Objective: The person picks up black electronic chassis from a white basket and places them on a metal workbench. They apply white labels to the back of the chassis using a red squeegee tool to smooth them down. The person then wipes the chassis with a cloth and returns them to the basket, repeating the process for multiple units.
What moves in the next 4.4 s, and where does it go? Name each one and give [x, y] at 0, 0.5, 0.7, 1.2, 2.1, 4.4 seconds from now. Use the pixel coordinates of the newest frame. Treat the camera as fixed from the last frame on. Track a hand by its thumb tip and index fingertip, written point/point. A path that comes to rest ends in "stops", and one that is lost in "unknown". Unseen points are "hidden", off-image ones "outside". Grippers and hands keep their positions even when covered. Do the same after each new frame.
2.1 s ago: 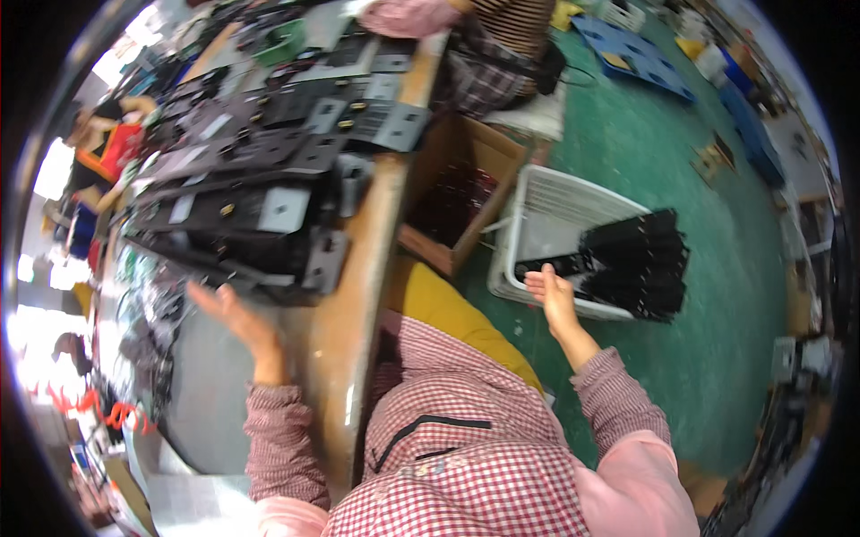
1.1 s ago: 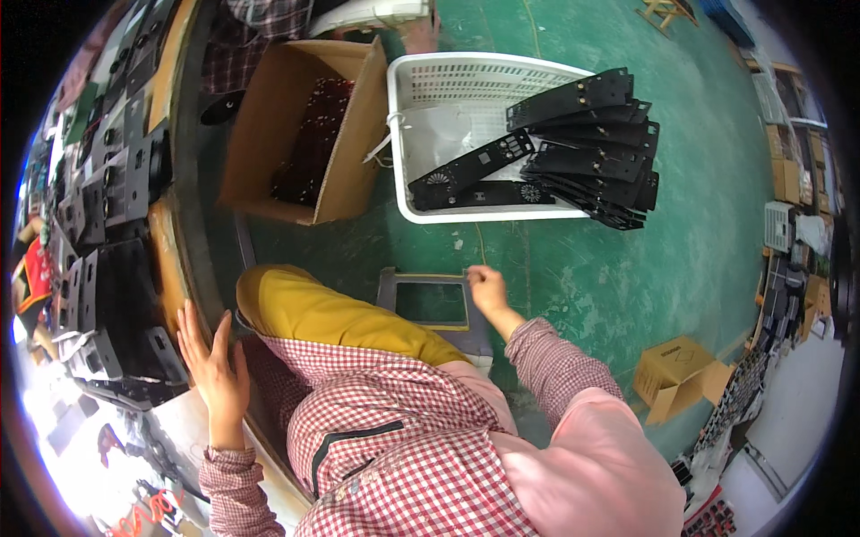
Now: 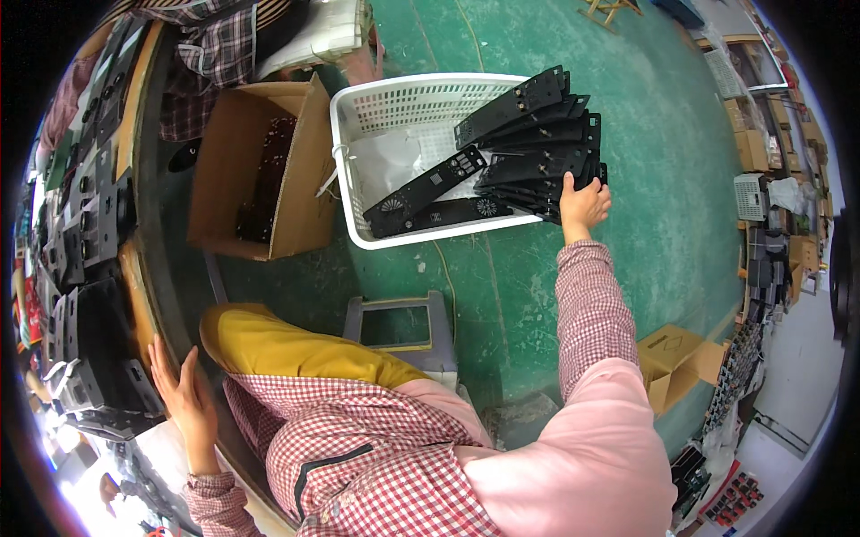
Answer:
long black chassis panel: [511, 107] [511, 107] [511, 107] [511, 107] [513, 110] [208, 493]
left hand: [190, 376]/[189, 351] [189, 379]/[189, 357] [190, 380]/[190, 357] [190, 383]/[190, 358] [191, 390]/[191, 364] outside
right hand: [568, 177]/[597, 179] [571, 172]/[593, 175] [573, 172]/[589, 174] [565, 174]/[582, 172] [554, 107]/[576, 97] unknown

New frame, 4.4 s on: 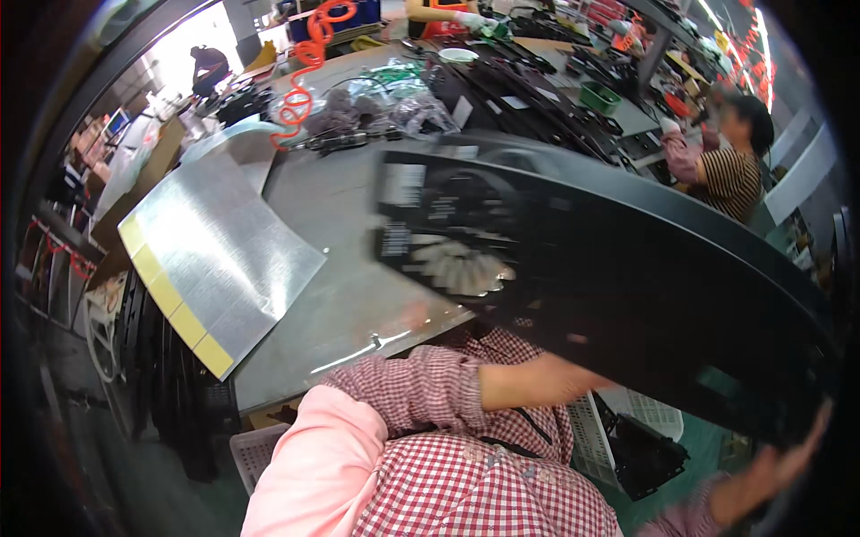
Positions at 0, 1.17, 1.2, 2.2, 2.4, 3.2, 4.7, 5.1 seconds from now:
long black chassis panel: [605, 289] [376, 264] [374, 264] [417, 219] [448, 209] [444, 218] [429, 232] [424, 225]
long black chassis panel: [605, 181] [425, 278] [423, 278] [362, 249] [359, 248] [373, 235] stops
long black chassis panel: hidden [313, 236] [311, 235] [318, 249] [316, 254] [316, 270] [326, 254] [326, 254]
silver label sheet with yellow backing: [222, 262] [222, 262] [222, 262] [222, 262] [222, 262] [222, 262] [210, 268] [201, 253]
left hand: [601, 370]/[613, 352] [358, 253]/[348, 252] [357, 254]/[344, 252] [350, 269]/[337, 249] [348, 269]/[336, 249] [320, 282]/[299, 260] [161, 302]/[149, 303] [181, 299]/[182, 294]
right hand: [806, 371]/[797, 352] [476, 319]/[470, 308] [462, 310]/[459, 286] [439, 271]/[432, 217] [468, 278]/[464, 228] [403, 297]/[400, 246] [474, 265]/[473, 252] [460, 220]/[457, 187]

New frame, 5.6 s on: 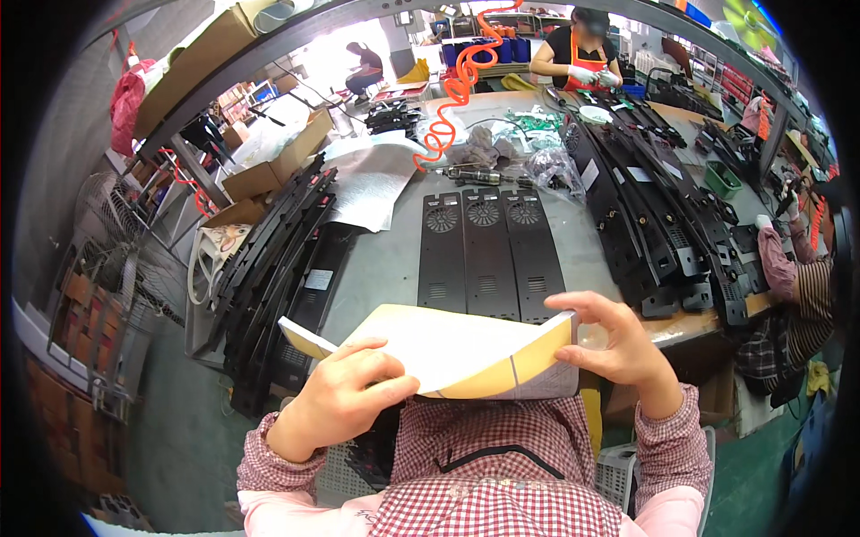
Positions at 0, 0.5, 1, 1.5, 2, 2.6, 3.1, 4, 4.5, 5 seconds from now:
silver label sheet with yellow backing: [450, 352] [486, 338] [508, 350] [496, 357] [511, 368] [560, 430] [509, 444] [474, 371] [467, 349] [475, 351]
small printed label: hidden hidden hidden hidden hidden hidden hidden [447, 342] [432, 319] [445, 309]
left hand: [390, 389]/[410, 382] [428, 355]/[439, 302] [519, 403]/[529, 321] [520, 397]/[550, 363] [515, 402]/[524, 375] [438, 414]/[385, 392] [444, 495]/[412, 486] [426, 335]/[440, 344] [423, 317]/[435, 328] [430, 325]/[434, 336]
right hand: [563, 357]/[555, 280] [572, 365]/[575, 330] [557, 391]/[571, 379] [561, 396]/[586, 371] [582, 410]/[604, 385] [751, 453]/[747, 425] [624, 457]/[654, 416] [466, 345]/[460, 325] [440, 325]/[427, 302] [446, 320]/[442, 310]

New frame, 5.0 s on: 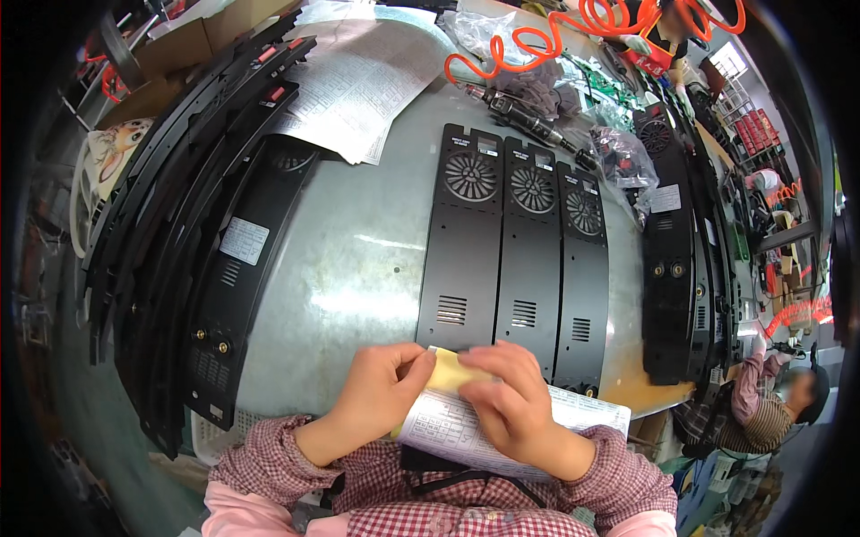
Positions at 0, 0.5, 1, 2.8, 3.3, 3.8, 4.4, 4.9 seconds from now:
silver label sheet with yellow backing: [497, 423] [481, 414] stops
small printed label: [477, 373] [481, 308] [475, 304] [465, 275] [466, 274] [464, 274] stops
left hand: [431, 362]/[430, 371] [451, 311]/[437, 297] [445, 303]/[436, 298] [434, 282]/[423, 279] unknown
right hand: [474, 387]/[475, 377] [480, 297]/[479, 283] [476, 297]/[469, 271] unknown

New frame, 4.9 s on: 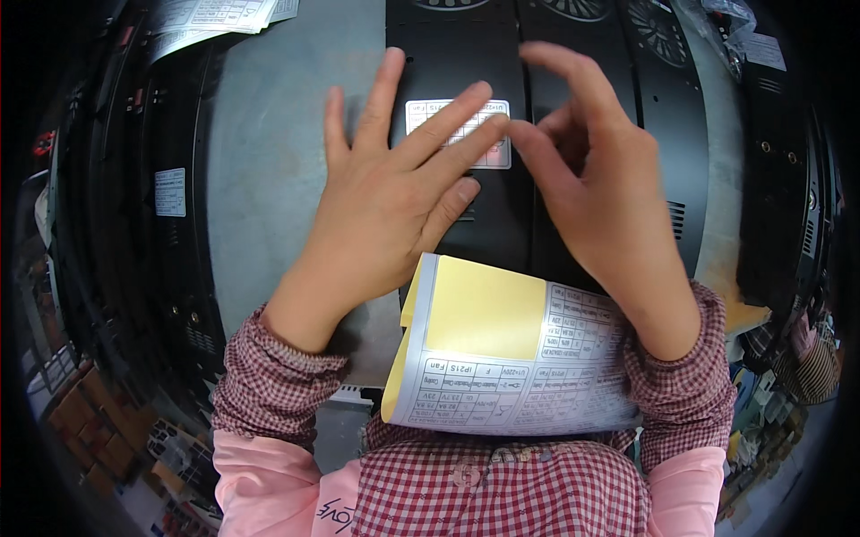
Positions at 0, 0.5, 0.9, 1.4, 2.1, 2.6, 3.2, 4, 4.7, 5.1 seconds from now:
silver label sheet with yellow backing: [511, 356] [550, 366] [546, 356] [543, 351] [543, 351] [543, 351] [543, 351] [543, 351] [543, 351] [583, 350]
small printed label: hidden [614, 364] [600, 351] [639, 231] [590, 139] [585, 133] [584, 133] [584, 133] [577, 130] [596, 155]
left hand: [470, 183]/[489, 126] [449, 165]/[434, 91] [515, 296]/[483, 305] [543, 242]/[537, 209] [536, 145]/[513, 138] [534, 138]/[510, 129] [532, 141]/[510, 132] [532, 139]/[508, 134] [575, 202]/[614, 156] [611, 210]/[620, 126]
right hand: [520, 138]/[522, 67] [585, 350]/[579, 310] [589, 358]/[589, 325] [650, 183]/[645, 170] [608, 134]/[630, 75] [606, 119]/[637, 78] [608, 121]/[638, 77] [605, 120]/[635, 76] [652, 297]/[666, 269] [674, 348]/[678, 333]

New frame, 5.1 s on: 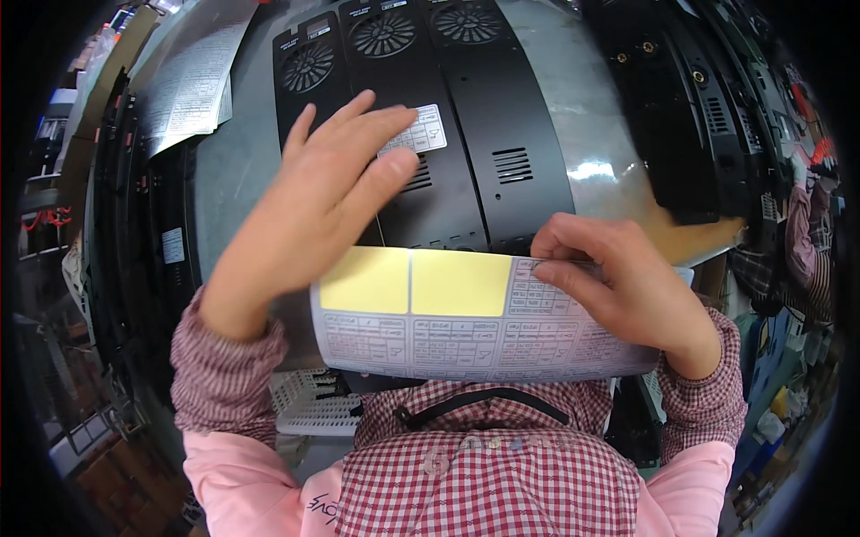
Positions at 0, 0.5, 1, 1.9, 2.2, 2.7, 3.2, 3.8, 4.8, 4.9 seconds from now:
silver label sheet with yellow backing: [490, 315] [485, 313] [497, 312] [497, 312] [497, 312] [497, 312] [497, 312] [497, 312] [366, 196] [306, 125]
small printed label: [548, 289] [522, 282] [541, 171] [503, 144] [503, 144] [501, 143] [499, 144] [495, 140] hidden hidden
left hand: [398, 174]/[404, 116] [467, 252]/[462, 246] [488, 166]/[474, 155] [476, 139]/[455, 141] [475, 140]/[455, 141] [474, 143]/[454, 141] [472, 143]/[454, 141] [474, 143]/[469, 93] [163, 248]/[168, 219] [95, 228]/[106, 206]
right hand: [548, 275]/[552, 261] [533, 284]/[522, 256] [533, 126]/[527, 116] [518, 116]/[531, 75] [518, 115]/[530, 72] [519, 118]/[527, 74] [518, 120]/[523, 75] [541, 106]/[543, 51] unknown

